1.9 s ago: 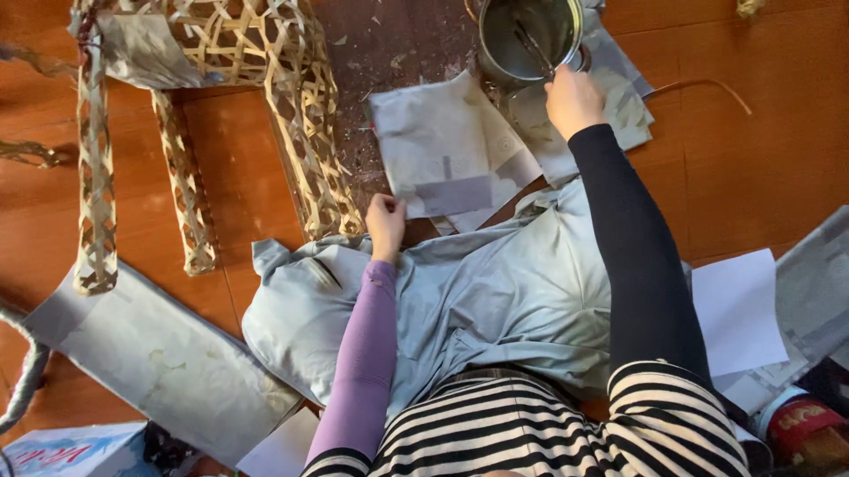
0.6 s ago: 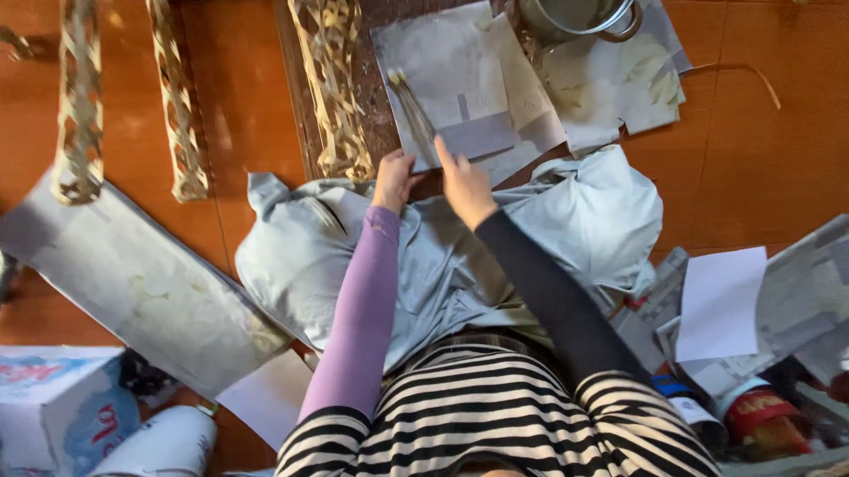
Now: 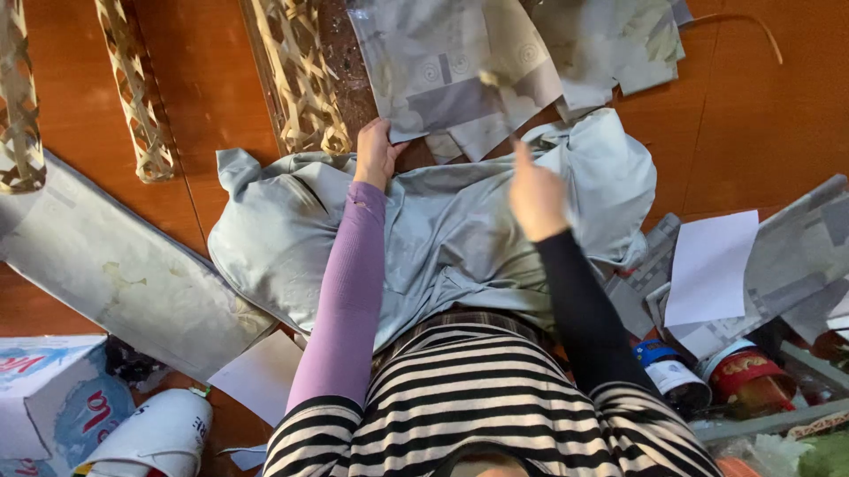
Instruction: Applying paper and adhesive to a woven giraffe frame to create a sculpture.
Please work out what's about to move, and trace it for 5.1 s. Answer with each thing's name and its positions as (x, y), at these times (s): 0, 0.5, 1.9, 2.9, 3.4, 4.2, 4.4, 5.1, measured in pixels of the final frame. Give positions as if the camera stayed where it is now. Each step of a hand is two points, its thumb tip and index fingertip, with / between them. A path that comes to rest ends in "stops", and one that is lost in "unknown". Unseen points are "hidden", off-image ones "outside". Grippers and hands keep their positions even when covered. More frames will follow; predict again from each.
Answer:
glue brush: (504, 109) (445, 55) (482, 17) hidden hidden outside stops
grey patterned paper sheet: (427, 66) (422, 50) (419, 53) (427, 46) stops
folded stack of white paper: (259, 378) (259, 378) (259, 378) (259, 378) (298, 381) (190, 385) (274, 306) (331, 248)
left hand: (389, 121)/(398, 112) (387, 117)/(397, 112) (387, 122)/(396, 117) (292, 163)/(295, 146) (240, 381)/(229, 389) (132, 396)/(124, 376) (179, 301)/(183, 290) (268, 251)/(272, 236)
right hand: (517, 177)/(517, 150) (465, 129)/(467, 94) (510, 58)/(515, 71) (531, 80)/(520, 83) (505, 75)/(494, 81) (460, 129)/(459, 133) (389, 193)/(376, 194) (353, 220)/(349, 199)

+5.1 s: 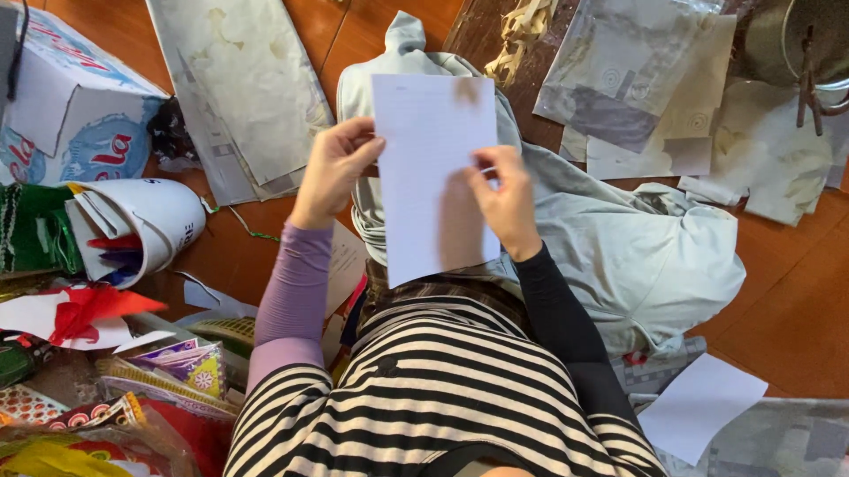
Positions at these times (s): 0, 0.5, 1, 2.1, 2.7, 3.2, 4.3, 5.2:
folded stack of white paper: (435, 179) (459, 183) (459, 184) (460, 189) (384, 157) (428, 186) (366, 160) (371, 186)
left hand: (382, 139)/(391, 128) (424, 162)/(436, 139) (428, 162)/(437, 142) (418, 151)/(425, 145) (272, 114)/(284, 128) (329, 134)/(327, 143) (313, 110)/(308, 123) (418, 92)/(409, 77)
right hand: (466, 170)/(477, 149) (427, 174)/(437, 160) (437, 169)/(442, 152) (428, 177)/(426, 168) (516, 190)/(504, 173) (543, 180)/(540, 163) (516, 179)/(506, 162) (557, 160)/(536, 178)

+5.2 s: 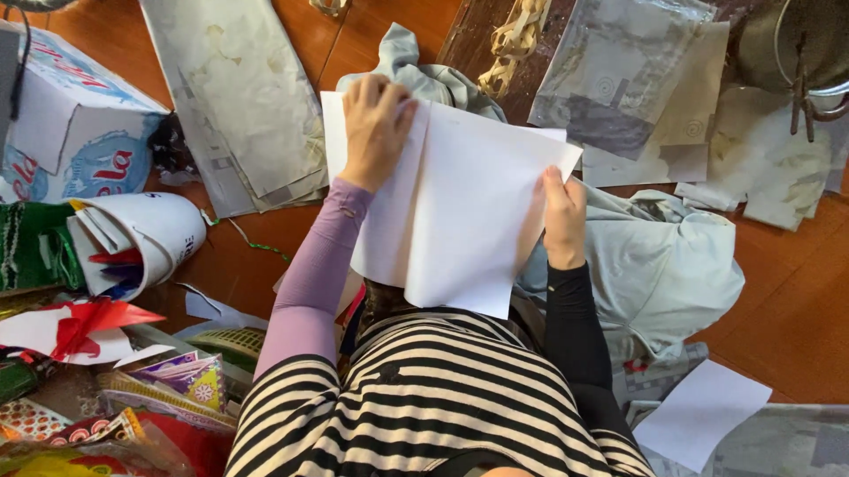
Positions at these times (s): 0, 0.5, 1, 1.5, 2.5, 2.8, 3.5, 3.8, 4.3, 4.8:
woven bamboo giraffe frame: (515, 40) (515, 40) (515, 40) (515, 40) outside outside outside outside outside outside
folded stack of white paper: (371, 199) (402, 198) (273, 259) (246, 203) stops
single white paper sheet: (484, 205) (545, 216) (602, 187) (522, 150) (614, 247) (616, 170) (576, 70) (577, 53) (557, 80) (556, 59)
left hand: (415, 107)/(406, 93) (352, 91)/(348, 103) (266, 171)/(254, 158) (415, 148)/(424, 135) outside (549, 66)/(562, 64) outside outside outside outside
right hand: (554, 171)/(534, 188) (622, 213)/(606, 220) (673, 217)/(658, 211) (627, 190)/(603, 212) (681, 269)/(696, 265) (683, 185)/(689, 176) (592, 93)/(628, 72) (598, 52)/outside (572, 18)/outside (552, 29)/(591, 1)

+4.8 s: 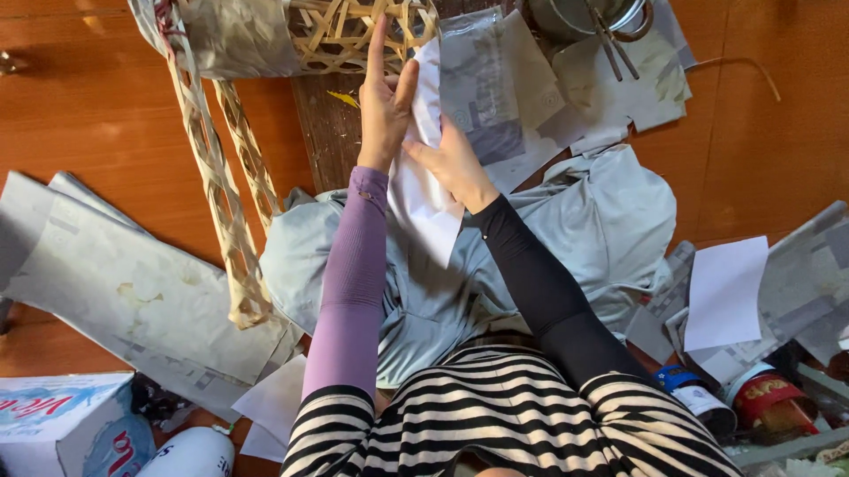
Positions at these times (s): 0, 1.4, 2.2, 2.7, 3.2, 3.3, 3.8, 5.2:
woven bamboo giraffe frame: (292, 56) (315, 83) (322, 75) (334, 74) (328, 79) (327, 80) (327, 78) (315, 146)
single white paper sheet: (424, 152) (430, 126) (439, 149) (418, 125) (414, 127) (415, 128) (416, 123) (422, 156)
left hand: (414, 64)/(375, 18) (440, 123)/(419, 101) (432, 126)/(426, 108) (415, 182)/(431, 173) (394, 176)/(427, 156) (399, 168)/(424, 152) (407, 167)/(412, 160) (433, 163)/(440, 149)
right hand: (405, 142)/(417, 103) (438, 213)/(451, 152) (482, 165)/(448, 159) (420, 184)/(429, 140) (414, 187)/(404, 150) (416, 188)/(407, 152) (425, 179)/(427, 135) (442, 231)/(437, 231)

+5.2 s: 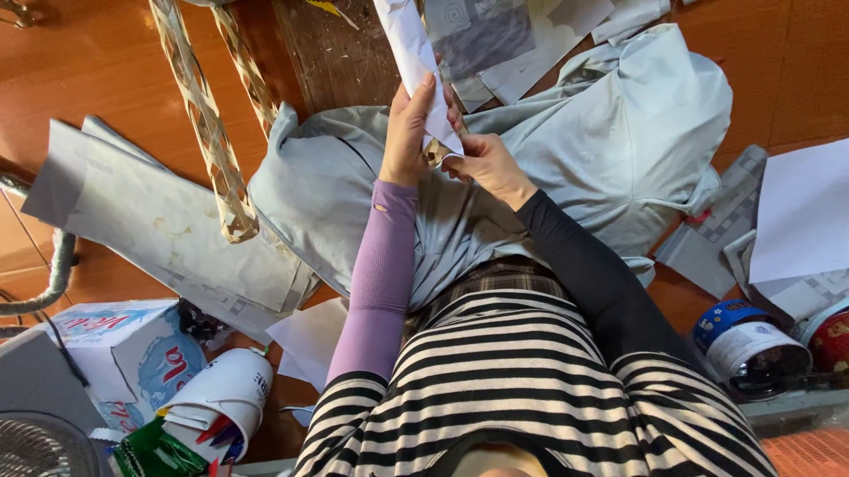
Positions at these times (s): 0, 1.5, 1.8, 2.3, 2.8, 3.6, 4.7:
woven bamboo giraffe frame: (245, 66) (214, 33) outside outside outside outside outside
grey patterned paper sheet: (480, 33) (480, 33) outside outside outside (190, 136) (157, 79)
single white paper sheet: (418, 66) (363, 40) (363, 19) (356, 14) outside hidden hidden
left hand: (427, 75)/(440, 55) (370, 65)/(386, 57) (376, 62)/(396, 55) (372, 60)/(389, 63) (396, 35)/(418, 29) (434, 79)/(445, 46) (435, 83)/(453, 67)
right hand: (447, 159)/(443, 159) (445, 106)/(422, 72) (447, 54)/(442, 42) outside (456, 207)/(446, 194) outside outside

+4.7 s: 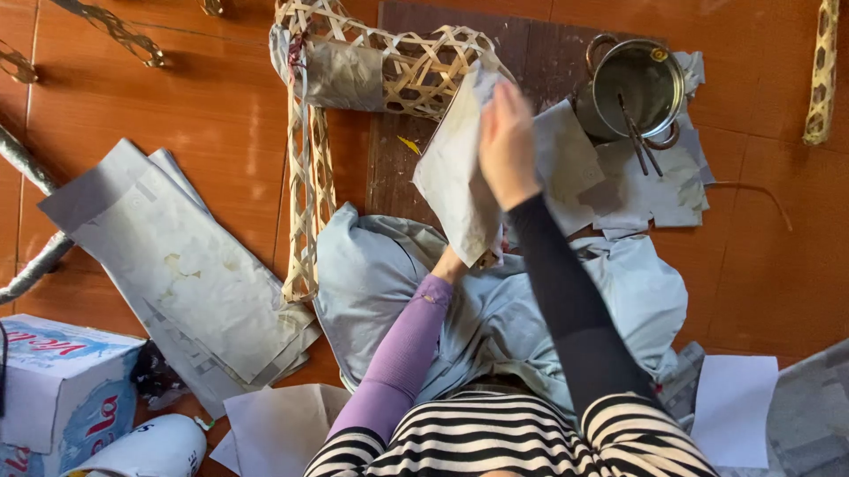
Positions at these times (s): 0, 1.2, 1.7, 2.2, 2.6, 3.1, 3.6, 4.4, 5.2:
woven bamboo giraffe frame: (385, 87) (386, 103) (377, 108) (384, 98) (401, 107) (399, 108) (393, 106) (387, 103) (403, 98)
grey patterned paper sheet: (458, 166) (443, 173) (464, 147) (480, 141) (496, 158) (498, 174) (500, 167) (481, 155) (492, 124)
single white paper sheet: hidden (485, 266) (479, 263) (472, 259) (476, 274) (479, 272) (474, 271) (472, 254) (483, 248)
left hand: (484, 219)/(499, 213) (489, 177)/(467, 149) (489, 169)/(455, 138) (493, 169)/(460, 121) (502, 182)/(477, 134) (495, 181)/(471, 136) (489, 178)/(476, 150) (453, 191)/(484, 191) (493, 203)/(475, 168)
right hand: (490, 100)/(498, 80) (475, 143)/(483, 130) (513, 145)/(468, 149) (486, 174)/(500, 143) (512, 112)/(507, 90) (515, 214)/(513, 216) (516, 195)/(490, 182) (486, 173)/(509, 140) (469, 145)/(526, 99)

